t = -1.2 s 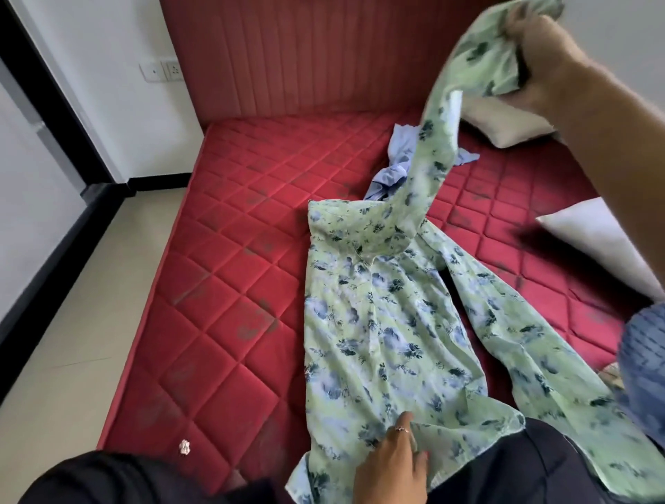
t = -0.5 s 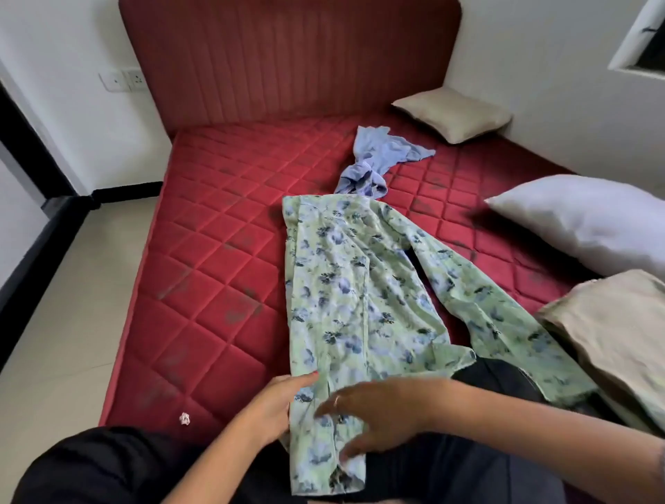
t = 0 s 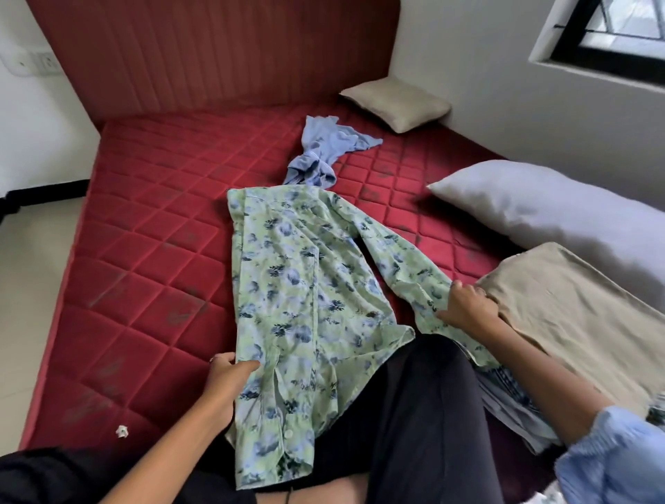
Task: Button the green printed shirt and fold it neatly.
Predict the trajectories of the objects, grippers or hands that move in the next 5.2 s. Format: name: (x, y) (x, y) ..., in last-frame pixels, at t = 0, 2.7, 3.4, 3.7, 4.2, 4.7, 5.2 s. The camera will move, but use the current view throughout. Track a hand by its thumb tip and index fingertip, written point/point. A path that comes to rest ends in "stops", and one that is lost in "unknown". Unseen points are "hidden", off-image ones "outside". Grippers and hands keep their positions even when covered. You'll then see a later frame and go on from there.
green floral printed shirt: (301, 307) (267, 288) (271, 296) (277, 318) (280, 324) (279, 338) (261, 328)
left hand: (261, 364)/(254, 363) (4, 131)/(3, 147) (338, 341)/(323, 325) (339, 393)/(334, 360) (258, 377)/(222, 405) (273, 404)/(265, 396) (224, 360)/(231, 379)
right hand: (437, 312)/(459, 292) (230, 363)/(231, 355) (332, 318)/(304, 354) (319, 330)/(301, 350) (321, 368)/(344, 328) (319, 398)/(317, 377) (348, 365)/(321, 350)

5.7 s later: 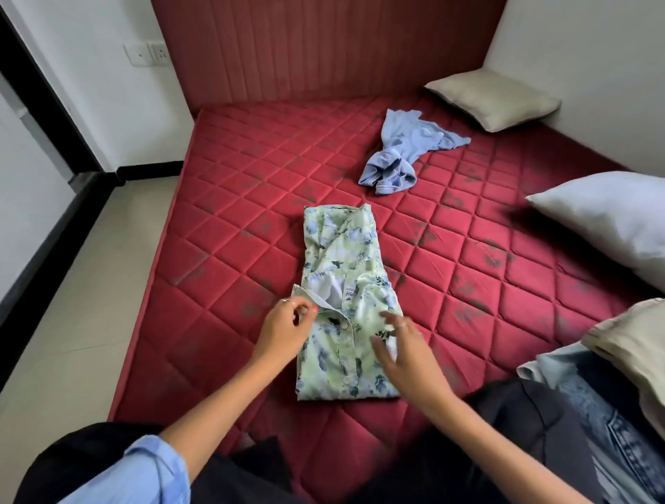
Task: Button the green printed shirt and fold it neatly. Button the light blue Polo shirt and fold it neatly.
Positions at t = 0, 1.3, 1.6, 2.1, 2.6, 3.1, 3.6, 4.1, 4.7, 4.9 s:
green floral printed shirt: (348, 307) (338, 329) (335, 314) (330, 308) (359, 308) (623, 463) hidden hidden outside outside
left hand: (313, 307)/(313, 309) (349, 371)/(354, 368) (281, 323)/(310, 329) (307, 331)/(308, 346) (297, 240)/(314, 261) (410, 282)/(416, 306) outside outside outside outside
right hand: (370, 337)/(377, 318) (375, 397)/(366, 385) (345, 244)/(339, 233) (340, 385)/(328, 329) (376, 298)/(395, 304) (651, 369)/(602, 364) unknown

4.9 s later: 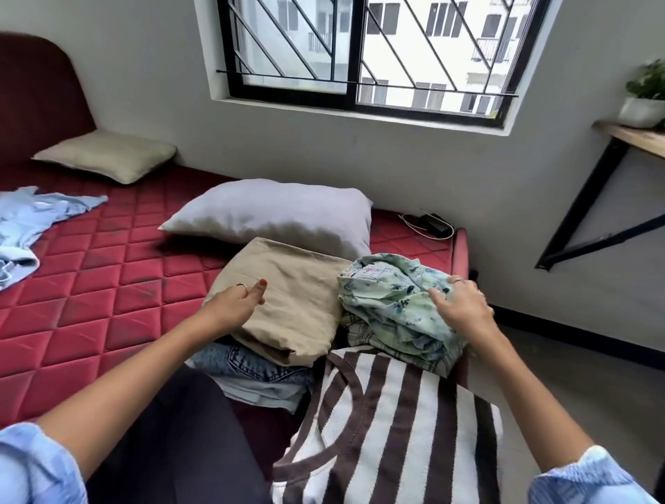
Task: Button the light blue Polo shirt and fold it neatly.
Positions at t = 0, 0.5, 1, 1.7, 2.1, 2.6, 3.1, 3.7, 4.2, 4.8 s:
light blue polo shirt: (23, 223) (23, 223) (23, 223) (34, 239) outside (48, 308) outside outside outside outside
left hand: (269, 275)/(265, 303) (119, 295)/(112, 296) outside outside outside outside unknown
right hand: (429, 288)/(449, 282) (174, 306)/(189, 285) outside/(12, 337) outside outside outside outside unknown

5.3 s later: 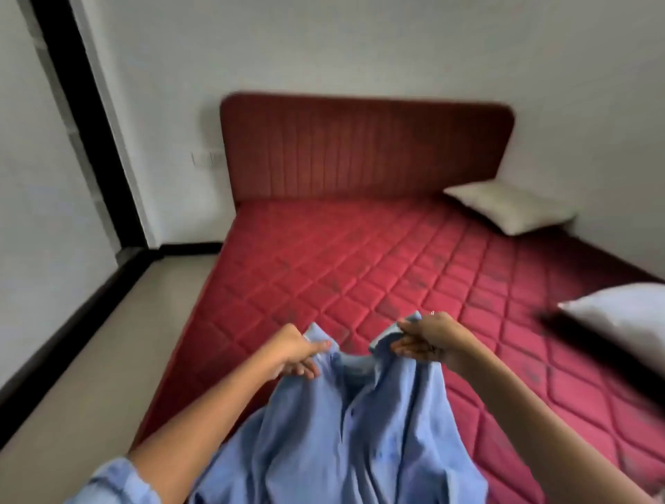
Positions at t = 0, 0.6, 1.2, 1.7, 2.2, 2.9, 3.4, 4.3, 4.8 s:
light blue polo shirt: (353, 457) outside outside (350, 491) (347, 488) (343, 466) (340, 465) (345, 460) (353, 467)
left hand: (329, 346)/(314, 366) (336, 422)/(339, 417) (347, 421)/(347, 412) (346, 417)/(347, 415) (347, 419)/(350, 415) (341, 412)/(349, 407) (349, 409)/(348, 410) (342, 410)/(342, 405) (350, 410)/(351, 409)
right hand: (401, 326)/(403, 339) (345, 416)/(362, 426) (347, 402)/(361, 418) (359, 421)/(360, 416) (353, 419)/(356, 438) (350, 414)/(344, 416) (339, 415)/(341, 416) (351, 393)/(354, 411) (360, 397)/(363, 404)

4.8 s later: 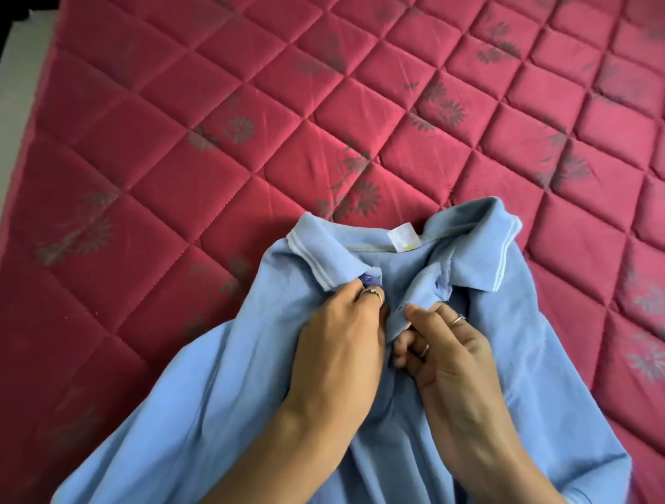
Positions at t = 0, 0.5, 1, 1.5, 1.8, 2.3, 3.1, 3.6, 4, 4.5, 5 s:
light blue polo shirt: (390, 452) (386, 470) (388, 471) (395, 464) (398, 462) (400, 462) (397, 458) (389, 453) (390, 459) (372, 455) outside
left hand: (375, 317)/(378, 318) (362, 297)/(371, 301) (389, 298)/(406, 287) (388, 298)/(409, 283) (387, 298)/(410, 287) (402, 288)/(411, 292) (396, 281)/(382, 272) (396, 294)/(399, 286) (393, 274)/(388, 289) (378, 280)/(387, 280) (192, 358)/(148, 385)
right hand: (402, 307)/(409, 328) (398, 315)/(409, 337) (398, 308)/(413, 330) (416, 302)/(403, 304) (406, 305)/(406, 311) (392, 308)/(398, 313) (405, 308)/(407, 298) (423, 290)/(427, 296) (427, 294)/(432, 301) (417, 292)/(419, 297) (576, 391)/(616, 412)

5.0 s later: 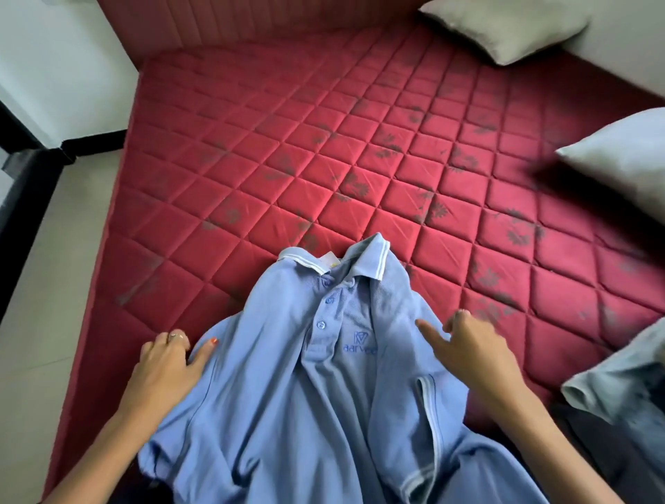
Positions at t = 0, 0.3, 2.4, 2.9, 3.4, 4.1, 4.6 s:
light blue polo shirt: (322, 426) (315, 444) hidden hidden hidden outside (293, 473)
left hand: (209, 347)/(183, 365) (198, 323)/(194, 347) unknown
right hand: (418, 320)/(448, 333) (420, 360)/(456, 356) unknown

